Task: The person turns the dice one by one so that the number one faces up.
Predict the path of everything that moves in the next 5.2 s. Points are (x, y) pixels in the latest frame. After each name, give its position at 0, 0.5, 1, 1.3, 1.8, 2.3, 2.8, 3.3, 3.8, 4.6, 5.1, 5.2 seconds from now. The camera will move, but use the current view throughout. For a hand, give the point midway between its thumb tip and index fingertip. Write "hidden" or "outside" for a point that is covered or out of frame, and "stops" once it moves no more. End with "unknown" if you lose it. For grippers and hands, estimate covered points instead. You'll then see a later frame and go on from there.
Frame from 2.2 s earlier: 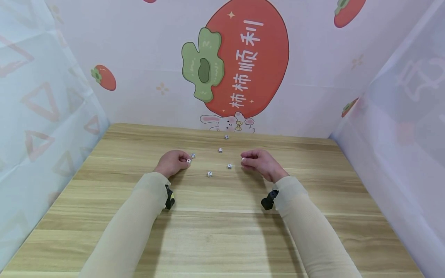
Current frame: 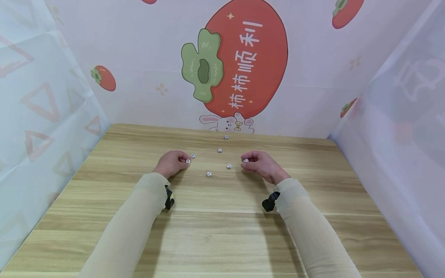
small white die: (246, 161) (246, 160) (246, 161) (246, 161) (247, 161) (247, 159) (257, 154) (271, 156) (272, 164) (269, 165) stops
right hand: (239, 162) (239, 161) (241, 162) (241, 162) (241, 162) (243, 160) (252, 154) (266, 156) (268, 165) (264, 167) stops

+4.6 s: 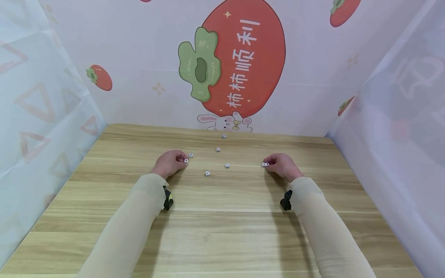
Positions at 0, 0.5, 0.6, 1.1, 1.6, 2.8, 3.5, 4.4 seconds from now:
left hand: (183, 164) (183, 163) (183, 163) (183, 163) (183, 163) (186, 164) (206, 174) (209, 171)

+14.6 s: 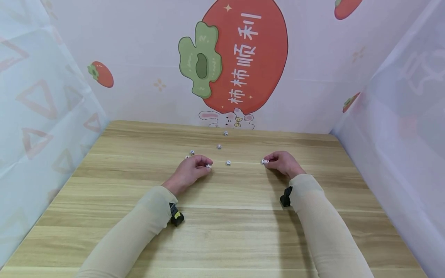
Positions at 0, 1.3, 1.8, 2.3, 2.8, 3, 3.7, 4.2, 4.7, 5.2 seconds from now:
small white die: (209, 167) (179, 150) (182, 157) stops
left hand: (207, 168) (178, 151) (179, 158) stops

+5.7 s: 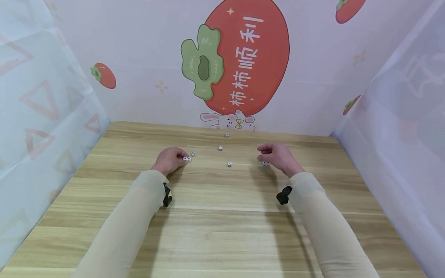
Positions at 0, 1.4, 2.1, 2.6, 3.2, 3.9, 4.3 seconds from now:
right hand: (255, 154) (223, 167) (224, 169) (226, 166) (226, 165) stops

